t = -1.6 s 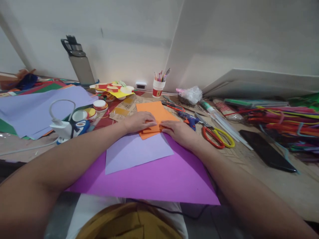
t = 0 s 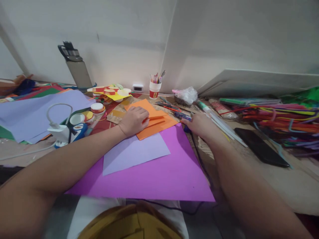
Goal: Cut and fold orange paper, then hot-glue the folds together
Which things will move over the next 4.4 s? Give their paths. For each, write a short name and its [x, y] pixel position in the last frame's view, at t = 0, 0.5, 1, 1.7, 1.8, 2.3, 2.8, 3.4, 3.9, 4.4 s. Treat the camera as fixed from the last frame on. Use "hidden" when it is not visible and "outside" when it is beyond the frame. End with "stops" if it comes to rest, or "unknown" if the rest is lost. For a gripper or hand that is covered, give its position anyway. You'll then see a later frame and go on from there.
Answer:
blue hot glue gun: [186, 119] [191, 114] [184, 113] [175, 113] [173, 114] [170, 116] [176, 113] [175, 112] [177, 116] [180, 113]

